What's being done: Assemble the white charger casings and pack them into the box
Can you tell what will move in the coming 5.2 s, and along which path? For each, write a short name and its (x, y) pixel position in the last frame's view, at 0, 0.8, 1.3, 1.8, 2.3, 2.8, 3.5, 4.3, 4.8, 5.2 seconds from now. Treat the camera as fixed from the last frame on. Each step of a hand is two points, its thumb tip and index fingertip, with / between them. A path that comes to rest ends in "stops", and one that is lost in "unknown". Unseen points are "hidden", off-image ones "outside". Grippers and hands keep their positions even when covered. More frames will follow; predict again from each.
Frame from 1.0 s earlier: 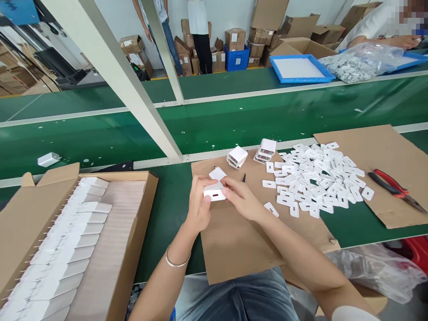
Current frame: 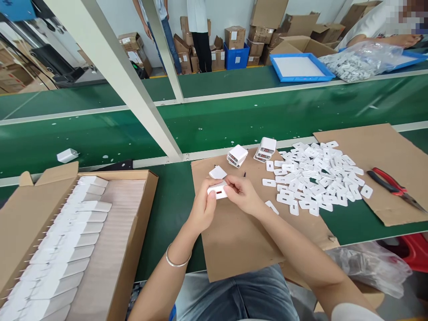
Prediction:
left hand: (213, 191)/(222, 183) (215, 197)/(224, 185) (218, 204)/(224, 187) (207, 194)/(222, 186) (216, 198)/(224, 184) (217, 200)/(226, 187) (209, 192)/(225, 181) (213, 203)/(225, 187) (216, 199)/(227, 189) (210, 187)/(221, 180)
right hand: (221, 188)/(235, 192) (221, 192)/(232, 194) (222, 197)/(233, 196) (220, 190)/(231, 195) (224, 187)/(224, 193) (224, 192)/(228, 195) (221, 190)/(233, 193) (218, 202)/(230, 194) (217, 197)/(231, 195) (215, 191)/(225, 193)

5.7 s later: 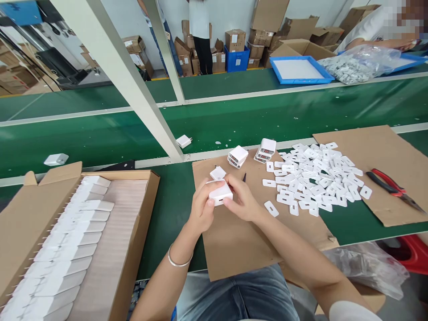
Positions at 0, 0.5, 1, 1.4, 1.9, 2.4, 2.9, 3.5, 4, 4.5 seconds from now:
white charger casing: (221, 193) (219, 192) (219, 192) (215, 187) (201, 165) (90, 188) (92, 186) (95, 183) stops
white charger casing: (218, 173) (218, 173) (218, 173) (218, 173) (218, 173) (218, 173) (218, 173) (218, 173) (217, 175) (217, 185)
white slotted cover plate: (269, 183) (269, 183) (269, 183) (269, 183) (269, 183) (269, 183) (267, 183) (265, 183) (262, 179) (255, 178)
left hand: (212, 199)/(226, 185) (201, 187)/(223, 183) (216, 200)/(223, 181) (203, 177)/(218, 168) (193, 161)/(192, 157) (113, 197)/(105, 192) (102, 198)/(95, 196) (158, 170)/(154, 160) (221, 182)/(224, 170) (211, 182)/(222, 179)
right hand: (220, 198)/(227, 193) (225, 186)/(230, 195) (225, 189)/(228, 195) (219, 197)/(217, 183) (224, 182)/(222, 174) (239, 172)/(237, 168) (245, 170)/(242, 167) (264, 177)/(263, 174) (266, 181)/(265, 179) (253, 174)/(250, 173)

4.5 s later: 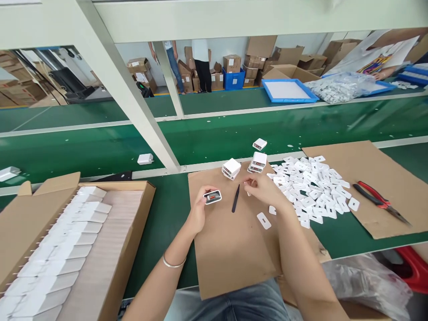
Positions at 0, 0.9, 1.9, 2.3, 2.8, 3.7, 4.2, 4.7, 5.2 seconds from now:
white charger casing: (212, 197) (206, 195) (212, 208) stops
black tweezers: (236, 198) (236, 199) (241, 209) (237, 194) (240, 200) (243, 208) (243, 207) (243, 204) (243, 202)
white slotted cover plate: (249, 190) (219, 197) stops
left hand: (205, 193)/(216, 191) (217, 198)/(202, 191) (221, 210)/(213, 198) stops
right hand: (246, 186)/(243, 185) (246, 194)/(239, 196) (221, 206)/(216, 197) (226, 190)/(221, 191) (223, 202)/(217, 198) stops

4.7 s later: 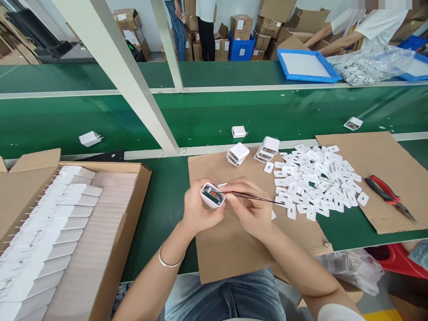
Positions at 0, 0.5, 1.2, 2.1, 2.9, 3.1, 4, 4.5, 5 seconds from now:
white charger casing: (213, 195) (214, 196) (195, 178) (212, 185) (207, 186) (212, 188) (212, 183) (209, 183) (216, 176)
black tweezers: (254, 197) (255, 195) (237, 181) hidden hidden (243, 183) stops
white slotted cover plate: (223, 185) (223, 185) (223, 185) (213, 183) (228, 171) (222, 177) (218, 178) (208, 182) (217, 175)
left hand: (224, 200)/(215, 188) (223, 200)/(216, 188) (203, 182)/(195, 173) (206, 184)/(215, 181) (201, 182)/(208, 181) (212, 189)/(212, 183) (202, 183)/(212, 180) (202, 183)/(209, 179) (198, 160)/(204, 158)
right hand: (228, 196)/(221, 191) (229, 195)/(221, 192) (242, 184)/(243, 178) (219, 191)/(214, 183) (228, 174)/(226, 179) (222, 178)/(221, 186) (226, 184)/(210, 174) (221, 184)/(215, 170) (220, 172)/(215, 175)

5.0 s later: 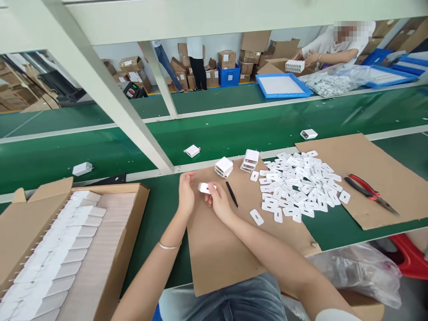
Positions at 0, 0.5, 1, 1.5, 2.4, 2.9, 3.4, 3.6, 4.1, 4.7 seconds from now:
white charger casing: (206, 188) (211, 183) (209, 189) (204, 194) (209, 191) (208, 196) (206, 195) (206, 198) (205, 194) (176, 193)
white charger casing: (193, 151) (202, 154) (203, 181) stops
white slotted cover plate: (206, 187) (207, 183) (207, 194) (205, 199) (210, 192) (209, 200) (208, 199) (209, 205) (208, 197) (179, 190)
left hand: (190, 176)/(196, 173) (206, 159)/(205, 151) (202, 191)/(208, 181) (201, 193)/(209, 190) (195, 192)/(211, 186) (205, 199)/(212, 190) (201, 199)/(211, 191) (199, 202)/(211, 193) (197, 195)/(205, 186) (176, 192)/(175, 170)
right hand: (208, 184)/(206, 188) (213, 179)/(209, 183) (207, 188)/(208, 184) (207, 194)/(206, 190) (211, 186)/(205, 193) (210, 190)/(204, 191) (211, 194)/(205, 190) (213, 197)/(206, 190) (207, 197)/(206, 189) (212, 197)/(213, 175)

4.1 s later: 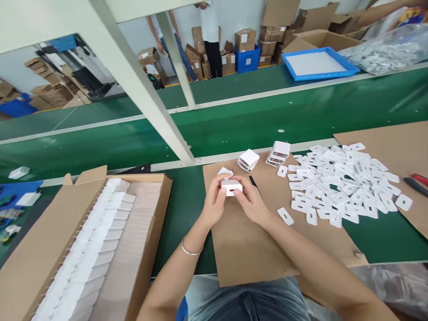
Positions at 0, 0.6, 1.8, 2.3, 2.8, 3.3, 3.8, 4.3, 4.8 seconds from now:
white charger casing: (231, 187) (204, 183) (123, 187) stops
white slotted cover plate: (231, 190) (203, 185) hidden hidden hidden hidden hidden hidden hidden
pile of white cover plates: (342, 183) (342, 183) (342, 183) (326, 179) (321, 178) (326, 186) (318, 185) (313, 185) (329, 193)
left hand: (223, 187)/(231, 178) (205, 183)/(201, 160) (227, 181)/(222, 164) (224, 182)/(229, 171) (224, 181)/(228, 170) (224, 181)/(228, 170) (224, 182)/(229, 170) (224, 183)/(229, 172) (224, 179)/(216, 167)
right hand: (234, 190)/(230, 182) (239, 190)/(239, 167) (244, 183)/(243, 181) (339, 164)/(358, 156) (343, 143)/(344, 140) (316, 162)/(315, 155) (299, 149)/(294, 142) (292, 148)/(285, 146) (290, 174)/(288, 176)

